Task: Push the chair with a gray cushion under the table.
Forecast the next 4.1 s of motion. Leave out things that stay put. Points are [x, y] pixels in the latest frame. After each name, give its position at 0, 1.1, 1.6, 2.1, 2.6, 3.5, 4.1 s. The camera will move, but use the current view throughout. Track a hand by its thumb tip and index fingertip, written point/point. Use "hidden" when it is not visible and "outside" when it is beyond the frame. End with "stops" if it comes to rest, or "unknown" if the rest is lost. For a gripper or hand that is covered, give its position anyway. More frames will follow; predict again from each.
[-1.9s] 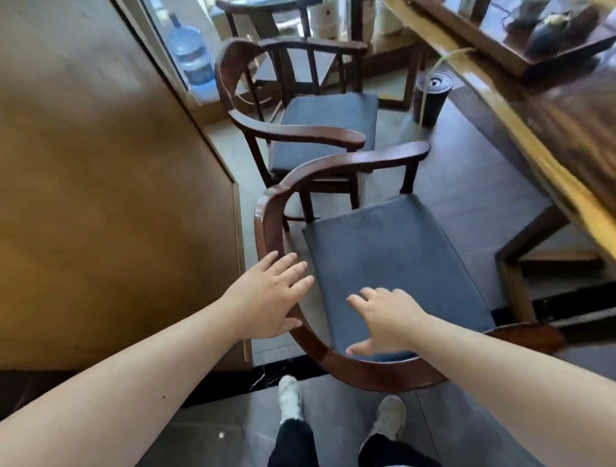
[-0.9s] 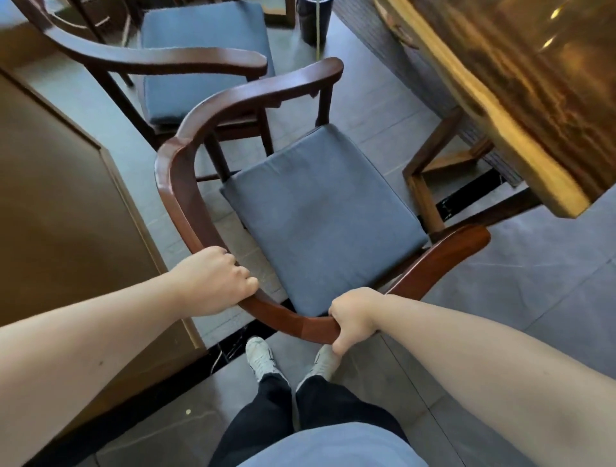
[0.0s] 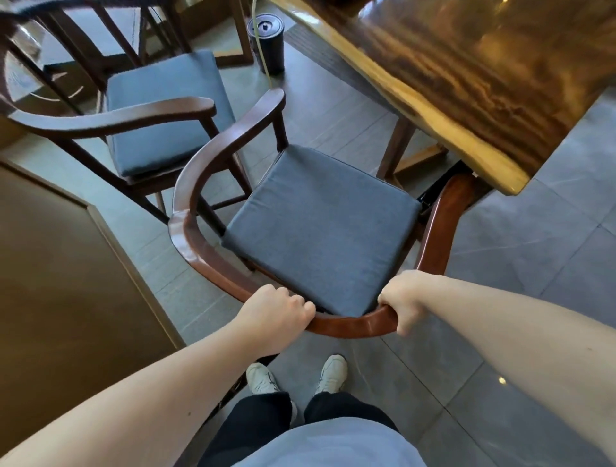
wooden armchair with gray cushion: [322, 229] [321, 228] [322, 219] [321, 201] [323, 204] [327, 208] [329, 206]
left hand: [301, 322]/[298, 316] [209, 266]/[208, 260] [199, 236]/[201, 231] [189, 177]/[195, 177] [208, 210]/[220, 207] [239, 245]/[239, 231] [210, 194]/[219, 196]
right hand: [398, 334]/[392, 313] [270, 317]/[275, 303] [257, 285]/[260, 278] [230, 236]/[239, 227] [303, 287]/[311, 281] [343, 292]/[345, 285] [269, 253]/[272, 249]

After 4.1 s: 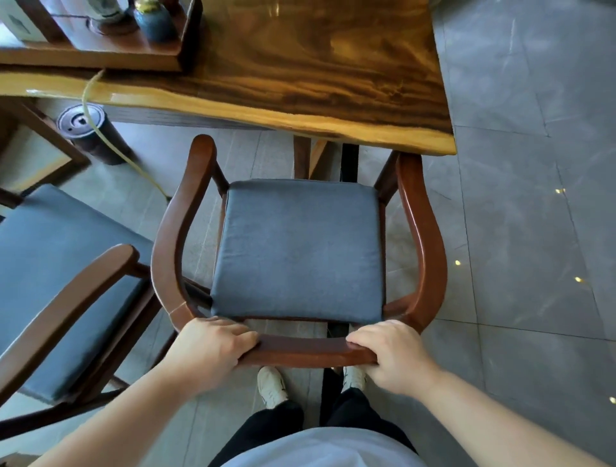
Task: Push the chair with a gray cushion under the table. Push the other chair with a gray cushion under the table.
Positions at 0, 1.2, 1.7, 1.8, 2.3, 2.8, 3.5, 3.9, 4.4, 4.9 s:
wooden armchair with gray cushion: [300, 250] [298, 246] [294, 234] stops
wooden armchair with gray cushion: [60, 287] [60, 287] [60, 287] [60, 287] [60, 287] [60, 287] [45, 280] [47, 270] [56, 257] outside
left hand: [246, 353]/[254, 346] [246, 344]/[237, 332] [219, 355]/[197, 314] [191, 365]/[168, 328] [25, 421]/outside outside outside outside [26, 372]/[24, 343] outside
right hand: [358, 359]/[351, 350] [338, 351]/[333, 336] [270, 352]/[251, 297] [242, 355]/[218, 299] [99, 370]/[65, 323] [16, 382]/outside [44, 358]/[26, 348] [80, 316]/[66, 307] [111, 290]/[97, 285] outside

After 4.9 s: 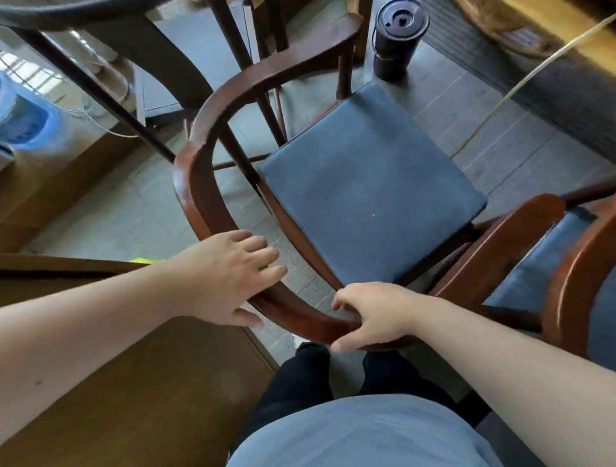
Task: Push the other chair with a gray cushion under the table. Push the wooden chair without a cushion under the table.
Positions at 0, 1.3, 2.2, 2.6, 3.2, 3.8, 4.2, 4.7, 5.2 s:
wooden armchair with gray cushion: [371, 191] [384, 176] [404, 154] [417, 150] [421, 150] [437, 165] stops
left hand: [267, 321]/[279, 267] [292, 264]/[273, 243] [295, 184]/[288, 161] [318, 203]/[316, 176] [326, 210]/[331, 180] [217, 148]/[206, 103] [101, 45]/[82, 11] [83, 36]/outside [83, 37]/[79, 6]
right hand: [329, 347]/[331, 310] [376, 333]/[384, 307] [397, 281]/[397, 268] [448, 291]/[445, 271] [432, 288]/[435, 247] [279, 153]/[271, 88] [195, 61]/[179, 1] [157, 17]/outside [158, 10]/[151, 2]

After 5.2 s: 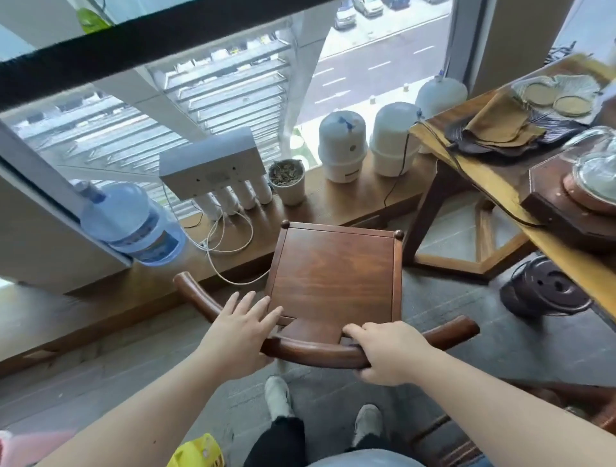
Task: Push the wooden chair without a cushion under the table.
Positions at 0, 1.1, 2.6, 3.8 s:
wooden chair without cushion: [335, 279] [360, 295] [417, 325] [427, 321]
left hand: [267, 364]/[273, 312] [260, 337]/[267, 336] [317, 294]/[322, 299] [332, 322]/[356, 303]
right hand: [358, 369]/[348, 337] [355, 421]/[365, 414] [342, 415]/[355, 416] [373, 404]/[400, 392]

